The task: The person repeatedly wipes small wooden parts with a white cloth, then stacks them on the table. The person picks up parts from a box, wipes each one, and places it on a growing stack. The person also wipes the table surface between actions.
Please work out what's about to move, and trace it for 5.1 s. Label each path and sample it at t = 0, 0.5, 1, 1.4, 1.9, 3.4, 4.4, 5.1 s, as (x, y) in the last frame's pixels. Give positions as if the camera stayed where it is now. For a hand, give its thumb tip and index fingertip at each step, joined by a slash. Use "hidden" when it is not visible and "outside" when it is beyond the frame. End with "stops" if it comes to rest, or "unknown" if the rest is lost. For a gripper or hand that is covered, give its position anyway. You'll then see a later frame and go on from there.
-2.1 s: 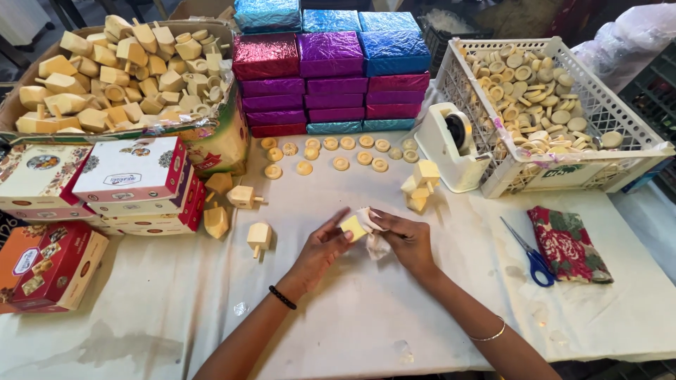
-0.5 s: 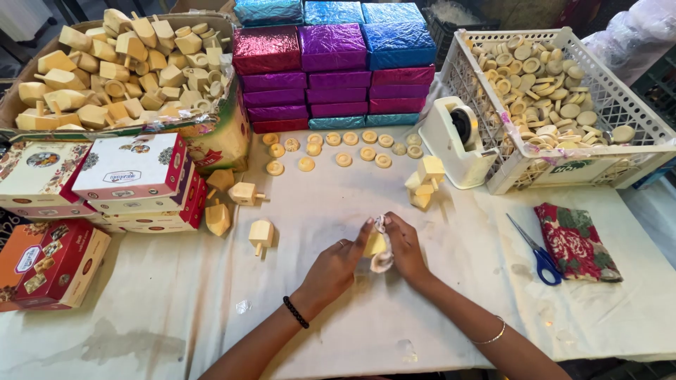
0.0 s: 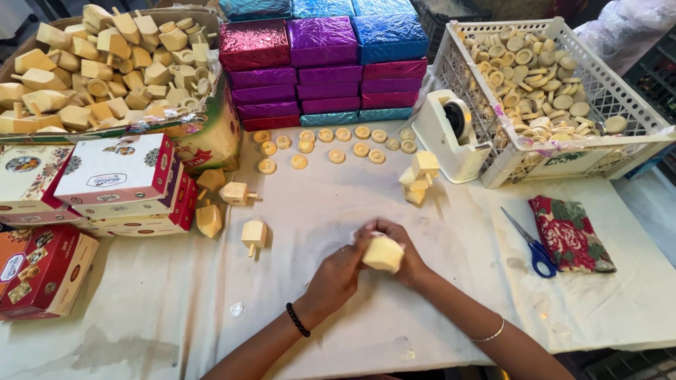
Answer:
white wiping cloth: (378, 235) (378, 263) (425, 213) (465, 170) (463, 171) (499, 190) (342, 220) (358, 248)
wooden dreidel: (383, 253) (350, 226) (358, 224) (418, 144) (424, 146) (422, 159) stops
wooden dreidel: (254, 234) (254, 234) (254, 234) (254, 234) (254, 234) (254, 234) (345, 240) hidden
left hand: (352, 265)/(368, 226) (335, 240)/(337, 210) (350, 240)/(353, 246) (362, 249)/(380, 251) (371, 255)/(385, 265) unknown
right hand: (375, 229)/(365, 227) (359, 245)/(358, 217) (376, 251)/(357, 232) (428, 168)/(427, 130) (434, 161)/(431, 135) (486, 170)/(479, 147) (354, 252)/(344, 228) (359, 253)/(348, 231)

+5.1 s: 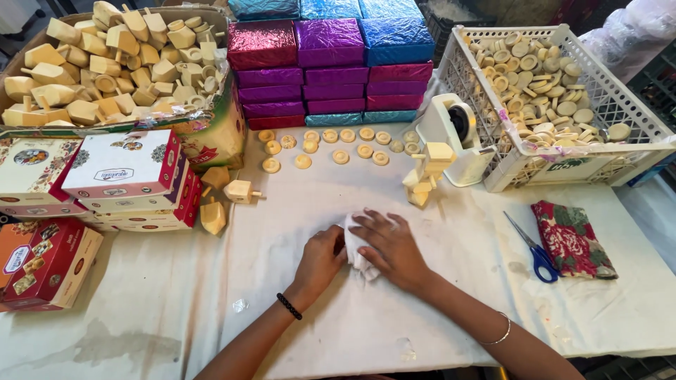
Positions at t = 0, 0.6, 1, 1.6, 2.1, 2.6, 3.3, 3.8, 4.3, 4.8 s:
white wiping cloth: (360, 246) (368, 242) (382, 230) (375, 252) (386, 264) (397, 251) (395, 243) (394, 236) stops
wooden dreidel: hidden hidden (365, 231) (369, 250) (388, 260) (367, 238) (385, 226) (453, 126) (447, 133) (443, 138)
left hand: (349, 248)/(342, 237) (351, 251)/(350, 253) (352, 241)/(350, 237) (368, 262)/(368, 256) (362, 264)/(369, 253) (343, 245)/(351, 236) (357, 244)/(361, 230) (360, 262)/(371, 257) stops
right hand: (362, 251)/(352, 229) (373, 242)/(361, 228) (380, 229)/(373, 219) (373, 227)/(366, 238) (376, 225)/(371, 250) (390, 220)/(394, 246) (388, 239)/(384, 212) (445, 129)/(460, 111) (432, 138)/(448, 121) (426, 145)/(442, 126)

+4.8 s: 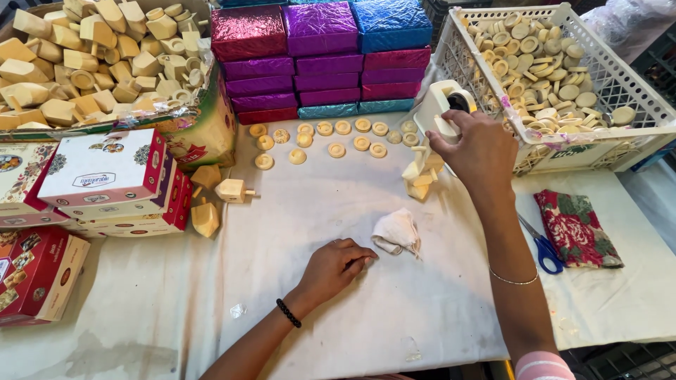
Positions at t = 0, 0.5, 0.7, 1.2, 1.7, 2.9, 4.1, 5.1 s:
white wiping cloth: (396, 232) (396, 232) (396, 232) (396, 232) (378, 231) (360, 231) (340, 278) (341, 314)
wooden dreidel: (231, 190) (231, 190) (231, 190) (231, 190) (245, 196) (366, 225) (365, 240) (365, 240)
left hand: (362, 262)/(374, 257) (362, 262)/(374, 257) (362, 262)/(374, 257) (318, 224)/(316, 209) (258, 201)/(234, 183) (301, 280)/(299, 260) (232, 319)/(232, 312) (213, 339)/(206, 298)
right hand: (430, 137)/(446, 116) (428, 138)/(448, 117) (426, 141)/(448, 117) (427, 151)/(438, 132) (381, 235)/(373, 225) (381, 251)/(356, 241) (354, 289)/(334, 283) (359, 333)/(346, 337)

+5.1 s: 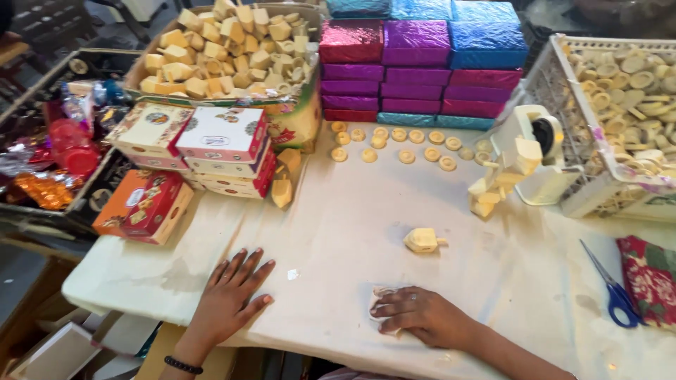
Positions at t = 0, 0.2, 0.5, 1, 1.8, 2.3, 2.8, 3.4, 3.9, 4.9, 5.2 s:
white wiping cloth: (383, 307) (381, 307) (380, 306) (414, 237) (452, 239) (431, 229) (454, 264) (460, 258) stops
wooden dreidel: (421, 241) (421, 241) (421, 241) (422, 238) (422, 235) (417, 238) (432, 251) (612, 168) (621, 115) (534, 136) (531, 136)
left hand: (269, 295)/(270, 259) (234, 263)/(241, 239) (230, 260)/(226, 230) (314, 251)/(316, 232) (419, 248)/(419, 223) (416, 252)/(417, 227) (413, 257)/(423, 243) (429, 288)/(439, 273) (425, 287)/(434, 278) stops
right hand: (398, 329)/(385, 328) (398, 326)/(383, 327) (401, 320)/(384, 323) (425, 258)/(408, 239) (458, 237)/(452, 219) (447, 251)/(428, 230) (443, 260)/(432, 236) (653, 168)/(672, 111) (644, 134)/(657, 80) (548, 150)/(529, 123) (543, 148)/(528, 124)

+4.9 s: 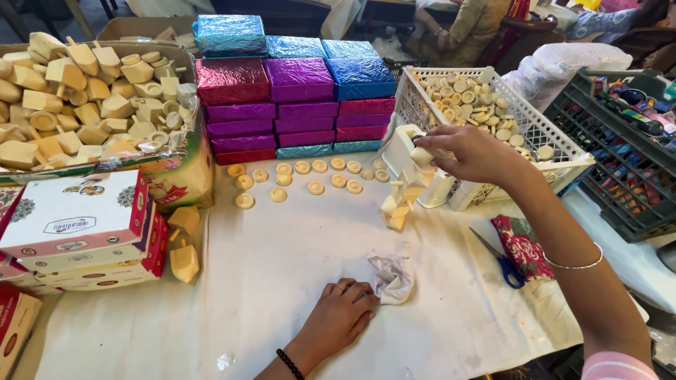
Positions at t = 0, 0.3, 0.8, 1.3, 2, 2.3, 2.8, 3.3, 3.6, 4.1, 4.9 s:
white wiping cloth: (391, 278) (391, 278) (391, 278) (391, 278) (388, 278) (349, 259) (330, 274) (329, 268) (332, 263) (341, 259) (358, 260)
wooden dreidel: (184, 263) (184, 263) (184, 263) (184, 263) (174, 241) (273, 251) (323, 283) (324, 275) (324, 270) (338, 276) (357, 282)
left hand: (369, 317)/(376, 303) (369, 317)/(375, 303) (370, 318)/(376, 304) (371, 317)/(376, 304) (204, 247)/(185, 232) (283, 256)/(267, 233) (336, 292)/(330, 268) (326, 280)/(322, 257) (329, 275)/(322, 256) (343, 289)/(321, 258) (358, 299)/(346, 273)
right hand: (436, 164)/(416, 145) (432, 163)/(415, 145) (432, 164)/(415, 146) (431, 163)/(416, 145) (405, 291)/(376, 273) (369, 273)/(347, 259) (347, 289)/(326, 274) (342, 291)/(328, 273) (345, 280)/(328, 265) (346, 279)/(334, 253) (368, 248)/(353, 263)

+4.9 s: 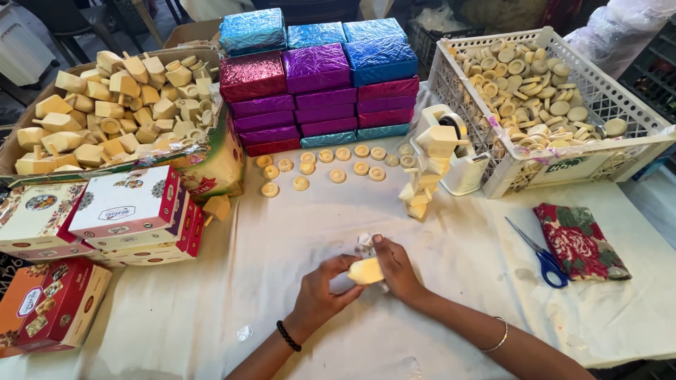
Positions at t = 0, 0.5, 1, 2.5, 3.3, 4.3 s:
white wiping cloth: (367, 250) (371, 246) (365, 258) (356, 283) stops
wooden dreidel: (365, 271) (359, 268) (354, 276) (335, 277) (342, 288) (441, 128)
left hand: (365, 288)/(352, 263) (360, 284)/(346, 247) (354, 280)/(356, 263) (316, 262)/(339, 253) (319, 272)/(342, 253) (324, 258)/(343, 258)
right hand: (378, 238)/(365, 253) (376, 246)/(369, 236) (373, 256)/(363, 250) (344, 267)/(325, 258) (360, 295)/(327, 281) (451, 147)/(458, 109)

